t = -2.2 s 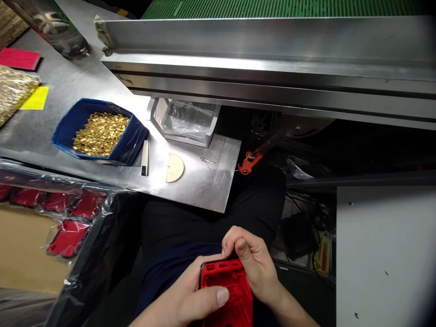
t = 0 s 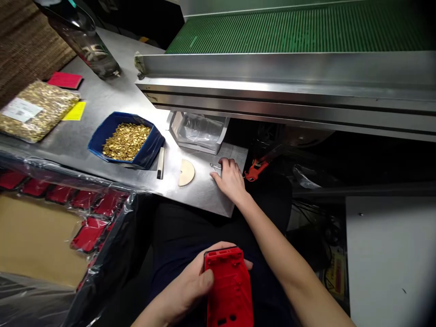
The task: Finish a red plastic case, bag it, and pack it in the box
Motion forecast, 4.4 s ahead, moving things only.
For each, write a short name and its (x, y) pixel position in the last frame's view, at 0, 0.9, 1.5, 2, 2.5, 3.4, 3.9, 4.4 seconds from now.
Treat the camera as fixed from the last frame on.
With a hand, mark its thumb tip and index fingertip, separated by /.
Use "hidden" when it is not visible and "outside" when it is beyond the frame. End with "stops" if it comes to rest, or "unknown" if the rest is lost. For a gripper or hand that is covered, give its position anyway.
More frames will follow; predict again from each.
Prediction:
red and black plastic case: (230, 291) (223, 278) (228, 279) (224, 282) (227, 284) (226, 257) (222, 256) (224, 262)
metal nail clipper: (216, 167) (222, 250) (228, 246) (219, 251) (230, 192) (217, 181) stops
left hand: (212, 277)/(238, 250) (230, 282)/(238, 245) (223, 274)/(238, 248) (218, 276)/(240, 259) (224, 281)/(244, 264) (218, 229)/(225, 229) (211, 221)/(225, 221) (225, 250)/(237, 242)
right hand: (216, 172)/(220, 166) (228, 262)/(226, 254) (239, 259)/(231, 249) (234, 259)/(223, 249) (230, 198)/(232, 192) (232, 286)/(233, 286) (226, 288)/(223, 287) (222, 267)/(222, 275)

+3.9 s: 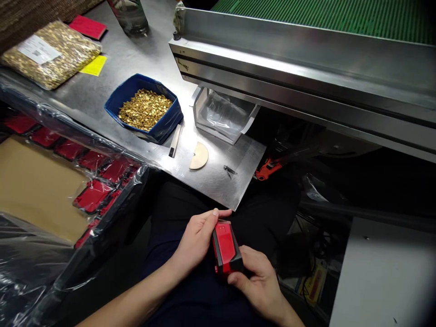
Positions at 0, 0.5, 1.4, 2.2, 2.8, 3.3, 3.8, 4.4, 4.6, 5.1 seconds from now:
red and black plastic case: (226, 247) (229, 254) (227, 252) (225, 240) (229, 236) (194, 240) (181, 235) (189, 271) stops
beige half-round pad: (199, 156) (199, 156) (199, 156) (199, 156) (199, 156) (199, 156) (190, 157) (195, 284) (200, 286) (201, 280)
left hand: (221, 210)/(232, 212) (232, 243)/(244, 237) (231, 235)/(240, 229) (227, 223)/(237, 213) (236, 279)/(229, 206) (178, 211)/(199, 200) (175, 211)/(188, 208) (190, 233)/(204, 232) (192, 231)/(206, 234) (193, 228)/(207, 235)
right hand: (228, 280)/(222, 277) (226, 258)/(223, 265) (248, 236)/(228, 250) (227, 244)/(226, 257) (243, 222)/(236, 229) (212, 228)/(209, 241) (189, 155)/(200, 149) (204, 297)/(208, 299) (207, 289)/(211, 291) (209, 279)/(214, 284)

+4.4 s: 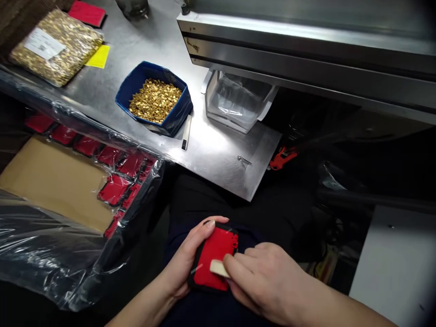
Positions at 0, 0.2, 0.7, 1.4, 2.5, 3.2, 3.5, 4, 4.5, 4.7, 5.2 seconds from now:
red and black plastic case: (214, 257) (217, 259) (216, 260) (209, 261) (211, 255) (197, 228) (195, 229) (223, 232) (227, 234) (217, 236) (248, 260)
beige half-round pad: (220, 268) (226, 270) (226, 265) (227, 263) (221, 249) (208, 152) stops
orange air blow gun: (282, 159) (282, 159) (282, 159) (282, 159) (282, 159) (282, 159) (277, 160) (282, 224) (270, 238) (265, 234) (285, 234)
left hand: (212, 222)/(224, 220) (213, 219)/(225, 222) (214, 217)/(227, 223) (215, 216)/(228, 226) (213, 215)/(228, 230) (188, 206)/(200, 202) (187, 204)/(203, 200) (209, 204)/(215, 197) (225, 222)/(213, 195) (212, 213)/(210, 199) (239, 263)/(230, 200)
right hand: (232, 280)/(235, 282) (233, 273)/(236, 275) (234, 265)/(239, 269) (231, 263)/(238, 266) (230, 260)/(239, 263) (250, 154)/(248, 147) (287, 162)/(281, 150) (294, 226)/(287, 215) (289, 243)/(290, 240) (282, 239)/(284, 236) (306, 237)/(312, 241)

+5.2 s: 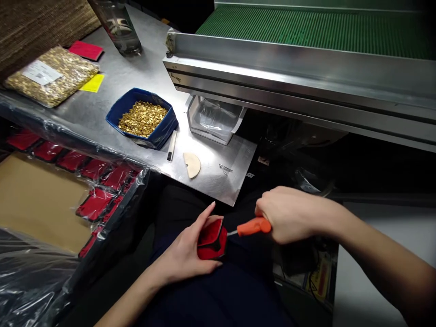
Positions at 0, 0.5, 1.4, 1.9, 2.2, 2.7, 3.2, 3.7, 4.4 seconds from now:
red and black plastic case: (211, 239) (228, 247) (212, 219) (202, 211) (214, 197) (231, 177) (225, 173) stops
metal nail clipper: (225, 169) (225, 169) (225, 169) (214, 154) (206, 146) stops
orange air blow gun: (254, 226) (252, 219) (259, 164) (262, 162) stops
small clear plastic bag: hidden hidden hidden hidden hidden hidden (218, 117) (224, 161) (227, 176)
left hand: (216, 260)/(210, 204) (214, 276)/(233, 204) (204, 203)/(209, 202) (195, 195)/(201, 198) unknown
right hand: (273, 228)/(278, 231) (269, 217)/(274, 217) (261, 169)/(257, 161) (209, 157)/(212, 154) (212, 176)/(210, 181) (222, 180)/(222, 179) (246, 187)/(239, 189) (218, 162)/(217, 165) (246, 184)/(241, 187)

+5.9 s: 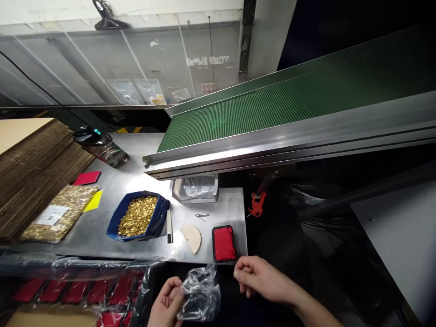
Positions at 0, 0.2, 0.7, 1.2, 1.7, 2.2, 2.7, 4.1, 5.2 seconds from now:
red and black plastic case: (224, 243) (224, 243) (256, 221) (249, 266) (250, 255) (240, 262) (236, 262) outside hidden
small clear plastic bag: (200, 292) (197, 287) (226, 254) (240, 251) (242, 248) (232, 255) (234, 264) outside hidden
left hand: (187, 283)/(184, 286) (183, 272)/(182, 276) (210, 244)/(204, 256) (228, 239)/(224, 251) (244, 264)/(249, 266) (224, 258)/(225, 268) (214, 274)/(212, 289) outside (141, 221)/(139, 219)
right hand: (232, 277)/(233, 275) (230, 260)/(226, 264) (265, 236)/(265, 237) (265, 285)/(259, 286) (256, 269)/(253, 262) (240, 277)/(246, 270) (266, 282)/(257, 288) unknown

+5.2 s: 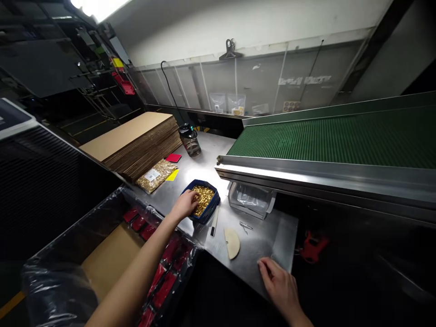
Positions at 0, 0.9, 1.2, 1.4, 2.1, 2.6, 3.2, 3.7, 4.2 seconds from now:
left hand: (200, 200)/(198, 198) (203, 206)/(206, 192) (206, 205)/(209, 192) (201, 199)/(205, 191) (201, 205)/(207, 198) (194, 209)/(208, 197) (194, 201)/(200, 197) (200, 213)/(212, 198) (199, 205)/(207, 197)

